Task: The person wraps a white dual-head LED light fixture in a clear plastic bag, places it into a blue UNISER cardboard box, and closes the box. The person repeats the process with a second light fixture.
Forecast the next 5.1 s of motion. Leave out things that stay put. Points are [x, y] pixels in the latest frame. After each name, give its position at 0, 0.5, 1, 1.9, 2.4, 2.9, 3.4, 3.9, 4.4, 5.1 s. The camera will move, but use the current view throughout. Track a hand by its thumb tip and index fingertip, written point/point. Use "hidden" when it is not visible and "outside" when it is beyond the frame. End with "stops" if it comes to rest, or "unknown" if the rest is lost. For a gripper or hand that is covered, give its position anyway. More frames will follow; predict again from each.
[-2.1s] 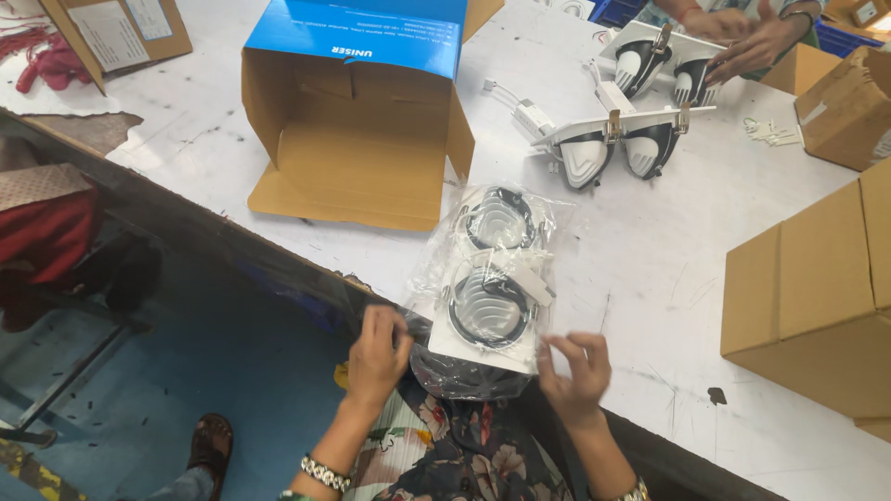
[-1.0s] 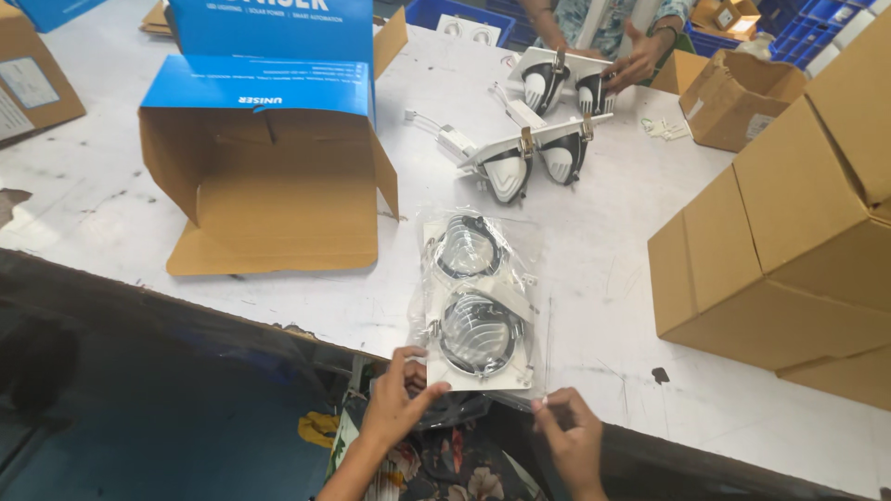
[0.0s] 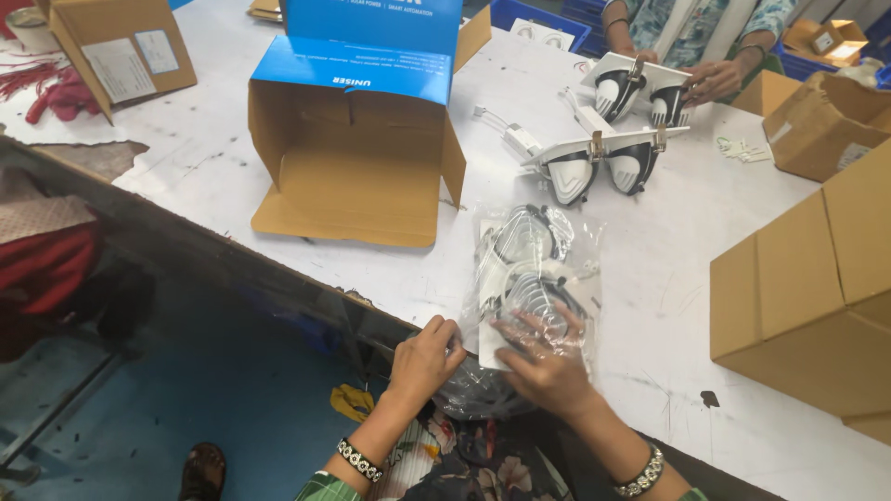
white dual-head LED light fixture: [532, 283] [517, 278] [517, 278] [574, 337] [598, 340] [591, 338] [580, 344] [609, 387] [547, 265] [519, 271]
clear plastic bag: [536, 289] [526, 284] [518, 294] [595, 339] [611, 349] [610, 346] [596, 340] [621, 368] [576, 239] [537, 248]
blue UNISER cardboard box: [355, 136] [355, 136] [355, 136] [366, 134] [275, 131] [475, 202] [473, 190] [470, 192] [443, 318] [502, 290]
left hand: [462, 345]/[454, 340] [449, 362]/[451, 358] [426, 357]/[431, 365] [384, 63]/[365, 67] [303, 113]/[305, 82] [463, 274]/[485, 255] [478, 279]/[478, 241] [472, 280]/[463, 250] [558, 347]/[556, 300] [513, 352]/[546, 327]
right hand: [502, 365]/[502, 358] [503, 416]/[499, 371] [578, 247]/[572, 222] [595, 320]/[588, 313] [608, 330]/[604, 299] [612, 330]/[601, 294] [619, 285]/[615, 289] [758, 275]/[730, 286] [770, 83]/[737, 131] [641, 127]/[620, 149]

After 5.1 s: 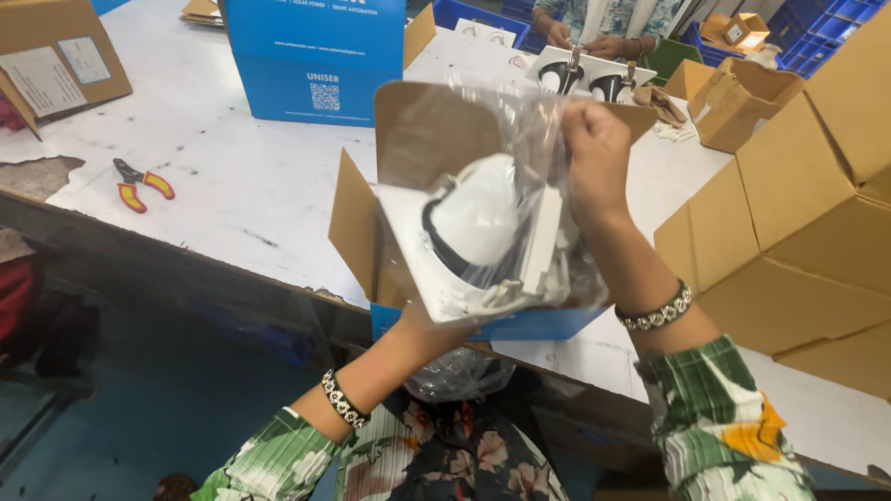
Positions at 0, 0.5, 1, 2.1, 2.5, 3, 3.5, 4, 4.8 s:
white dual-head LED light fixture: [480, 237] [475, 247] [474, 261] [474, 261] [474, 261] hidden hidden hidden hidden
clear plastic bag: [494, 216] [486, 231] [472, 265] [472, 265] [472, 265] hidden hidden hidden hidden
blue UNISER cardboard box: [466, 257] [475, 221] [476, 220] [482, 240] [484, 257] [486, 265] [477, 268] [478, 268] [485, 259]
left hand: [483, 316]/[509, 287] [479, 336]/[503, 307] [387, 310]/[391, 288] [418, 261]/[414, 249] [406, 232]/[386, 193] [378, 291]/[391, 242] [446, 346]/[449, 285] [446, 345]/[454, 285] [443, 306]/[451, 253]
right hand: [570, 101]/[555, 121] [527, 156]/[524, 161] [514, 245]/[506, 213] [536, 223]/[542, 189] [555, 241]/[572, 194] [595, 322]/[577, 264] [543, 346]/[536, 274] [533, 335]/[547, 277] [548, 309]/[561, 263]

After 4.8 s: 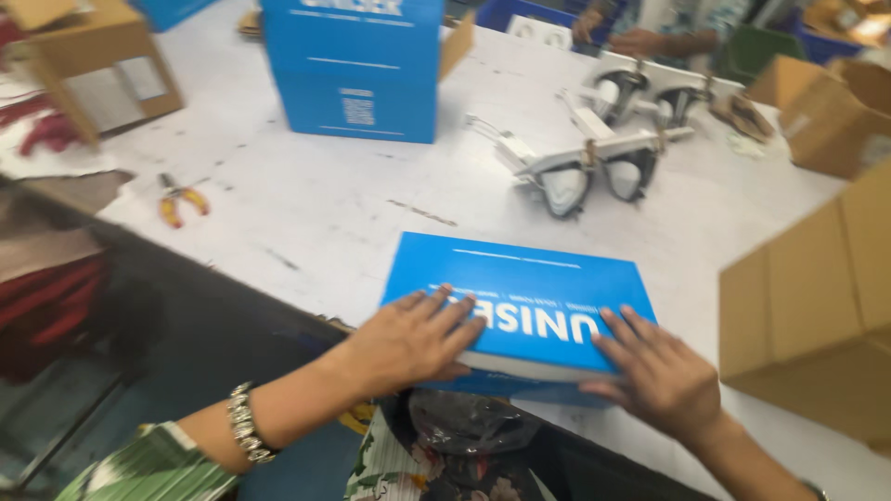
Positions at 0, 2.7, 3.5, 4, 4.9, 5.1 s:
blue UNISER cardboard box: [518, 313] [536, 308] [514, 312] [528, 325] [648, 321] [638, 324]
left hand: [465, 368]/[479, 310] [430, 379]/[449, 357] [428, 393]/[385, 320] [431, 367]/[417, 314] [531, 237]/[525, 188] [479, 191]/[472, 150]

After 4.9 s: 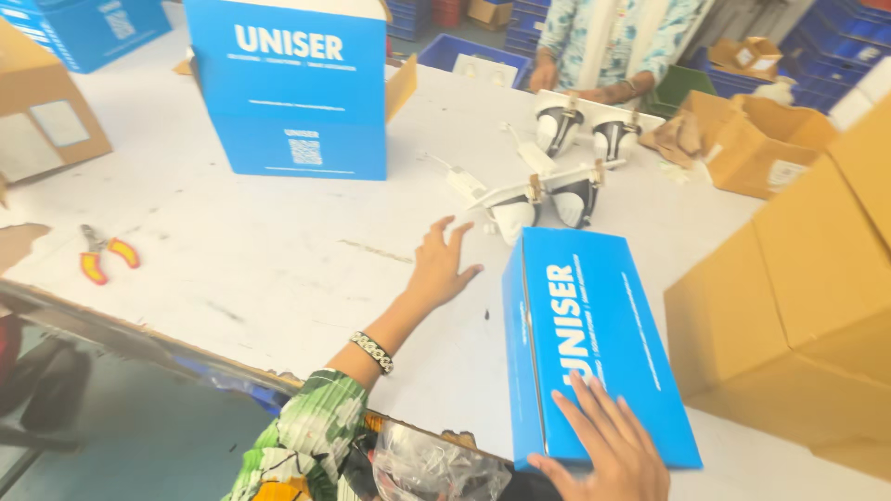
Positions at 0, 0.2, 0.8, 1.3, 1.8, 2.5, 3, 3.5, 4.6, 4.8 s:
blue UNISER cardboard box: [592, 348] [586, 348] [587, 349] [594, 345] [620, 292] [654, 216] [645, 238] stops
blue UNISER cardboard box: [292, 90] [292, 90] [285, 79] [283, 203] [258, 240] [265, 257] stops
bundle of clear plastic bags: [434, 466] [434, 466] [434, 466] [434, 466] [434, 466] [434, 466] [442, 457] [443, 481] [458, 500] [448, 498]
left hand: [480, 269]/[470, 222] [426, 226]/[416, 187] [419, 128]/[387, 87] [208, 295]/[207, 276] [156, 336]/[138, 307] [158, 376]/[89, 348] [425, 495]/[426, 455] outside/[425, 464] [456, 430]/[447, 419] [438, 422]/[432, 423]
right hand: [536, 458]/[560, 392] [535, 462]/[560, 402] [554, 438]/[557, 410] [534, 452]/[559, 402] [535, 310]/[573, 291] [582, 219]/[610, 199] [510, 476]/[500, 462] outside/[467, 499] outside [488, 499]/[498, 472]

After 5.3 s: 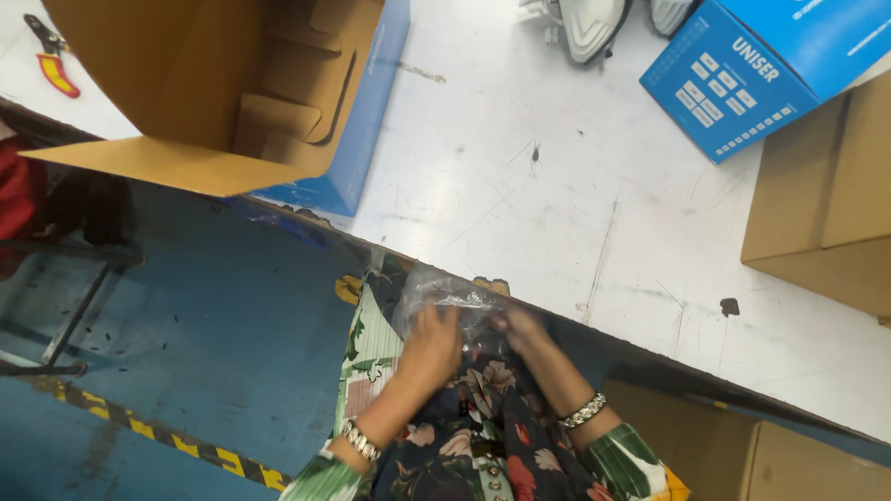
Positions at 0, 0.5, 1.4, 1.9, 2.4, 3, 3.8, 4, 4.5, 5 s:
blue UNISER cardboard box: [244, 90] [244, 90] [244, 90] [244, 90] [244, 90] [244, 90] [244, 90] [244, 90] [314, 78] [344, 116]
clear plastic bag: hidden hidden [498, 335] [636, 319] [632, 234] [627, 247] [545, 232] [527, 274] [417, 242] [417, 242]
bundle of clear plastic bags: [448, 306] [475, 301] [469, 320] [451, 307] [462, 315] [468, 323] stops
left hand: [460, 336]/[453, 314] [457, 305]/[458, 284] [500, 294]/[490, 297] [479, 301]/[462, 287] [477, 317]/[466, 282] [465, 311]/[463, 251] [414, 169]/[432, 163] [444, 186]/[464, 161] [377, 188]/[373, 172] [361, 239]/[356, 226]
right hand: [498, 299]/[486, 305] [488, 316]/[510, 293] [479, 387]/[478, 373] [755, 349]/[738, 330] [684, 280]/[669, 274] [690, 260]/[698, 233] [747, 200]/[744, 169] [671, 221]/[675, 195] [663, 180]/[656, 167] [443, 154]/[439, 149]

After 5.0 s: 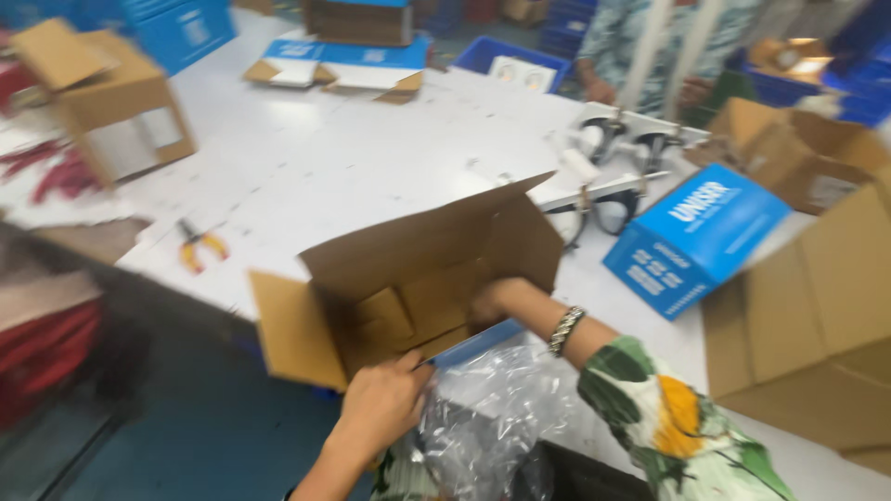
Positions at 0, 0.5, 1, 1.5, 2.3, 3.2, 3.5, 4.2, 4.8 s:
blue UNISER cardboard box: [418, 292] [424, 295] [389, 245] [396, 251] stops
clear plastic bag: [494, 406] [494, 406] [494, 406] [644, 335] [658, 379] [517, 370] [518, 364] [526, 352] [529, 385]
white dual-head LED light fixture: [592, 206] [592, 206] [592, 206] [592, 206] [592, 206] [592, 206] [592, 206] [602, 215] [598, 290]
left hand: [429, 389]/[423, 377] [435, 383]/[435, 367] [441, 326]/[452, 299] [545, 322]/[536, 298] [686, 461]/[698, 445] [541, 377]/[547, 353] [508, 363]/[509, 348] [505, 345]/[503, 333] [498, 342]/[502, 339]
right hand: [481, 320]/[476, 316] [461, 320]/[470, 309] [646, 407]/[626, 392] [588, 408]/[656, 352] [579, 350]/[583, 329] [559, 446]/[544, 421] [643, 345]/[625, 333] [552, 241]/[597, 222] [595, 364]/[616, 305]

